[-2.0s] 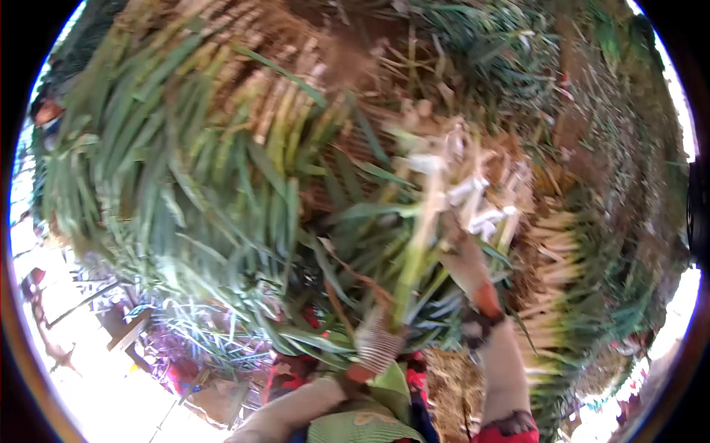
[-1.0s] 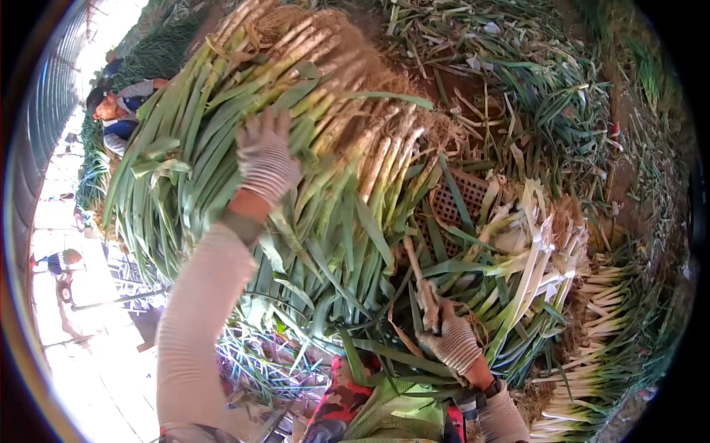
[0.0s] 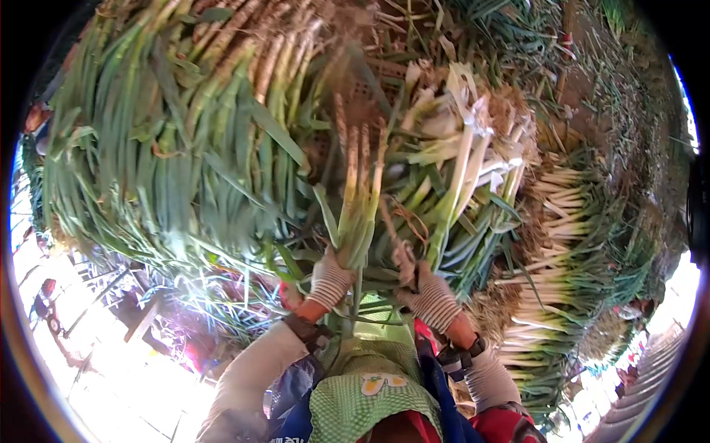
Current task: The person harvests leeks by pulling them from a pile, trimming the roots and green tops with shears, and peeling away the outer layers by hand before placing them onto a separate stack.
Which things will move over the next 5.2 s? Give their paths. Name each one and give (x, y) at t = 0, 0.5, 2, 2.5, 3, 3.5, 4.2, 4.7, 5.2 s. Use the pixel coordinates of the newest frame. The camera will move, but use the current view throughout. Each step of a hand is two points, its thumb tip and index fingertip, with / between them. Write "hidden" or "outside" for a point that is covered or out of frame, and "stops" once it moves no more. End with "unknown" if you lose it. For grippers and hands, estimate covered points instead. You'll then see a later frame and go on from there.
metal trimming tool: (402, 255) (392, 241) (387, 260) (384, 212) (391, 194) (384, 170) (392, 220) (397, 224) (384, 178)
single leek: (343, 155) (341, 168) (328, 174) (334, 168) (321, 163) stops
left hand: (353, 273)/(330, 244) (377, 279)/(338, 249) (375, 250)/(366, 240) (370, 228)/(362, 227) (383, 243)/(382, 235) (384, 247)/(381, 237) (378, 248)/(384, 243) (376, 248)/(383, 246) (380, 255)/(380, 246)
right hand: (397, 293)/(417, 274) (391, 262)/(412, 248) (390, 283)/(408, 268) (387, 233)/(404, 217) (392, 213)/(410, 201) (387, 186)/(402, 177) (395, 240)/(411, 220) (396, 246)/(414, 227) (380, 194)/(396, 183)

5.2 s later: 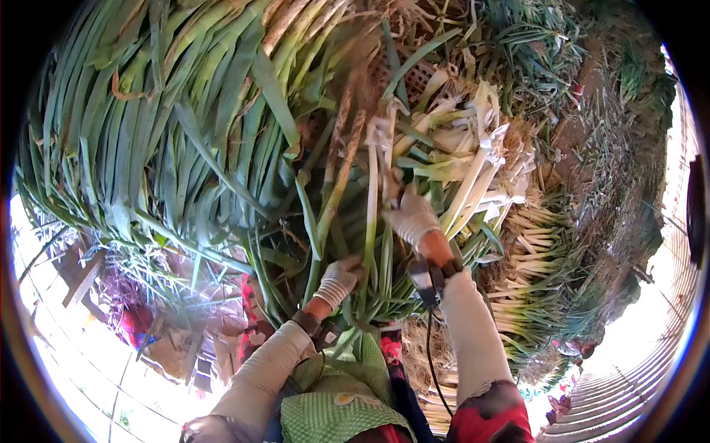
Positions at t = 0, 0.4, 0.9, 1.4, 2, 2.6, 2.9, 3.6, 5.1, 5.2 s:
metal trimming tool: (392, 186) (367, 250) (348, 282) (370, 273) (366, 211) (372, 179) (387, 191) (424, 296) (400, 237) (402, 224)
small bunch of leeks: (346, 221) (316, 210) (320, 220) (348, 218) (333, 212) (350, 206) (368, 212) (426, 245) (480, 204) (480, 204)
single leek: (331, 166) (331, 166) (331, 166) (331, 166) (331, 166) (331, 166) (331, 166) (331, 166) (394, 218) (396, 212)
left hand: (363, 270)/(363, 258) (306, 241)/(300, 227) (318, 244)/(307, 231) (348, 262)/(344, 243) (337, 260)/(337, 246) (360, 255)/(349, 240) (381, 259)/(363, 237) (404, 299)/(402, 277) (375, 259)/(367, 233) (376, 260)/(368, 234)
right hand: (385, 205)/(403, 194) (358, 290)/(381, 271) (352, 311)/(375, 291) (370, 299)/(395, 281) (365, 235)/(387, 218) (372, 193)/(390, 188) (384, 214)/(405, 200) (410, 326)/(429, 306) (399, 266)/(417, 251) (404, 255)/(419, 239)

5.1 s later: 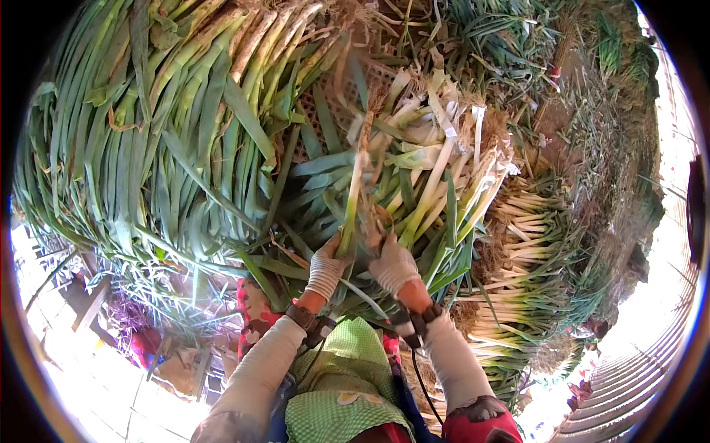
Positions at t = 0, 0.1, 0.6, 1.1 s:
metal trimming tool: (373, 233) (373, 220) (372, 179) (355, 182)
single leek: (352, 210) (351, 205) (340, 188) (335, 198)
left hand: (352, 256)/(344, 233) (352, 256)/(344, 233) (336, 251)/(333, 230) (329, 254)/(332, 240)
right hand: (374, 260)/(391, 244) (378, 249)/(392, 233) (371, 203)/(385, 198) (359, 201)/(374, 193)

